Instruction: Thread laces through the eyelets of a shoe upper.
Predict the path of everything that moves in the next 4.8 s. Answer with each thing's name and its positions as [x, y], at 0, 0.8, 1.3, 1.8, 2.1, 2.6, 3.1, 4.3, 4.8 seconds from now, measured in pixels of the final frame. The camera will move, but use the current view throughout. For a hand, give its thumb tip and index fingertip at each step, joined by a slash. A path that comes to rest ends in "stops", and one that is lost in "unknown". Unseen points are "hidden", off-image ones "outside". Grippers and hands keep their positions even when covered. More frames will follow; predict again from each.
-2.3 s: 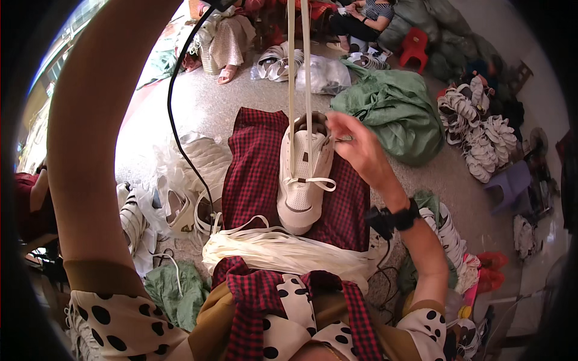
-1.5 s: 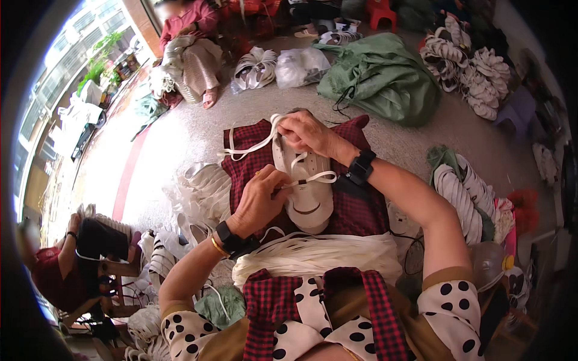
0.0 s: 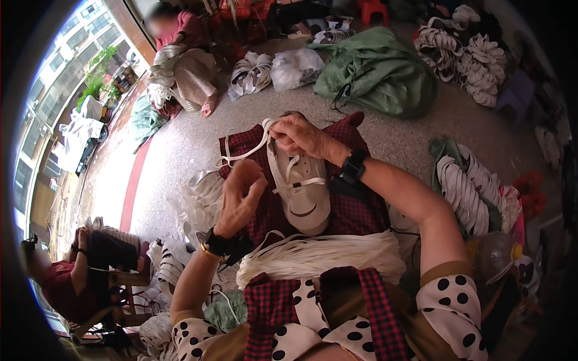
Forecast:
white flat shoelace: [269, 134] [274, 128] [261, 125] [254, 87] [263, 95] [264, 104] [292, 175] [261, 92] [214, 91]
left hand: [266, 183]/[264, 175] [281, 192]/[273, 195] [306, 230]/[314, 207] [287, 190]/[286, 187] [296, 188]/[291, 187] [291, 184]/[288, 181] [289, 188]/[291, 184] [281, 180]/[279, 184] [290, 163]/[291, 161]
right hand: [275, 127]/[280, 139] [280, 119]/[283, 127] [266, 113]/[273, 124] [254, 67]/[262, 83] [270, 75]/[280, 97] [269, 89]/[280, 110] [312, 182]/[307, 177] [247, 77]/[253, 95] [206, 77]/[227, 102]

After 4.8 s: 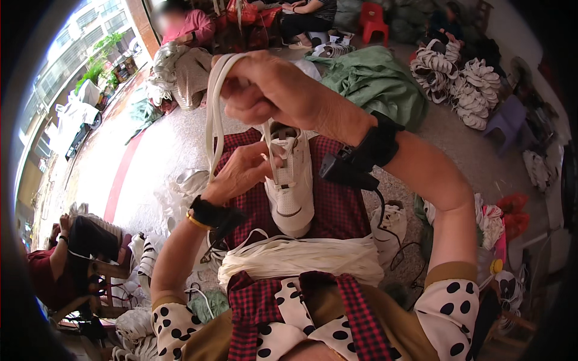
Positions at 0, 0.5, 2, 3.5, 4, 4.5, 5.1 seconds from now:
white flat shoelace: [219, 90] [196, 99] [284, 182] [288, 182] [282, 181] [287, 177] [304, 196]
left hand: [279, 166]/[279, 164] [271, 167]/[271, 164] [216, 186]/[222, 180] [262, 178]/[265, 177] [266, 183]/[264, 185] [272, 180]/[268, 178] [261, 177]/[271, 174]
right hand: [217, 75]/[232, 100] [197, 76]/[211, 103] [350, 160]/[349, 159] [309, 178]/[311, 173] [301, 176]/[302, 167] [306, 175]/[303, 166] [297, 175]/[293, 169]

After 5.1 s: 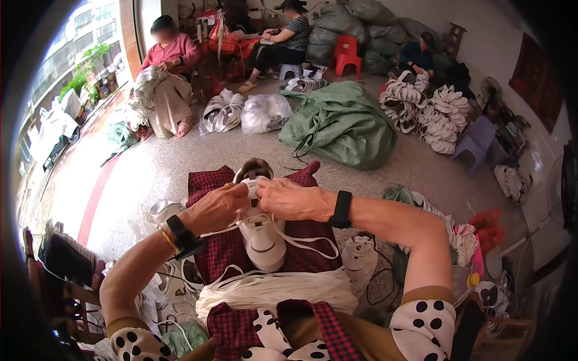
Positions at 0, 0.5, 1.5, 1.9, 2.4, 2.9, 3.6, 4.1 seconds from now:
white flat shoelace: [280, 230] [272, 221] [272, 214] [275, 216] [268, 215] [280, 214] [276, 214] [280, 226]
left hand: [238, 211]/[248, 208] [240, 219]/[247, 210] [251, 203]/[252, 202] [248, 209]/[248, 207] [248, 170]/[258, 180] [264, 199]/[262, 208] [264, 211]/[263, 206] [265, 179]/[263, 188]
right hand: [273, 210]/[269, 204] [273, 208]/[269, 204] [263, 179]/[264, 187] [265, 179]/[264, 187] [264, 180]/[255, 179] [261, 181]/[253, 181] [265, 187]/[256, 181] [261, 211]/[260, 204]

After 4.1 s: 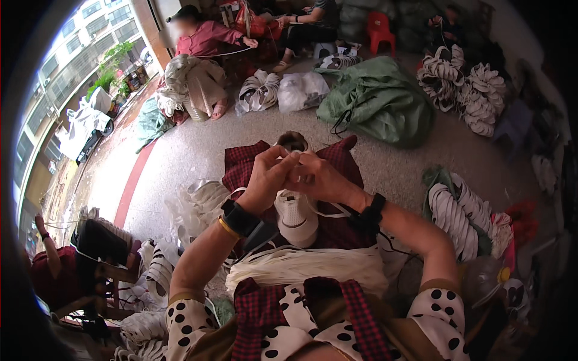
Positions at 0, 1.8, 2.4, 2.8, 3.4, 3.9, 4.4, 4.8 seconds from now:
white flat shoelace: [312, 203] [294, 188] [295, 189] [293, 189] [290, 189] [296, 189] stops
left hand: [295, 155]/[294, 165] [261, 195]/[263, 187] [265, 194]/[266, 190] [266, 194]/[267, 192] [263, 191]/[262, 191] [286, 205]/[286, 203] [289, 202]/[289, 200] [291, 196]/[285, 201]
right hand: [292, 188]/[292, 182] [323, 187]/[322, 182] [320, 207]/[326, 205] [311, 186]/[329, 185] [315, 188]/[318, 184] [319, 196]/[322, 195] [325, 190]/[327, 188] [320, 183]/[320, 181]

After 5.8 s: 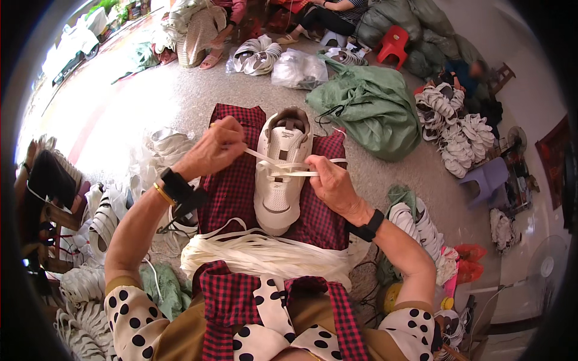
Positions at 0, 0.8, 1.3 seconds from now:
left hand: [243, 151]/[237, 151] [218, 137]/[220, 132] [256, 163]/[257, 159]
right hand: [315, 173]/[310, 160] [300, 169]/[304, 159] [288, 162]/[295, 159]

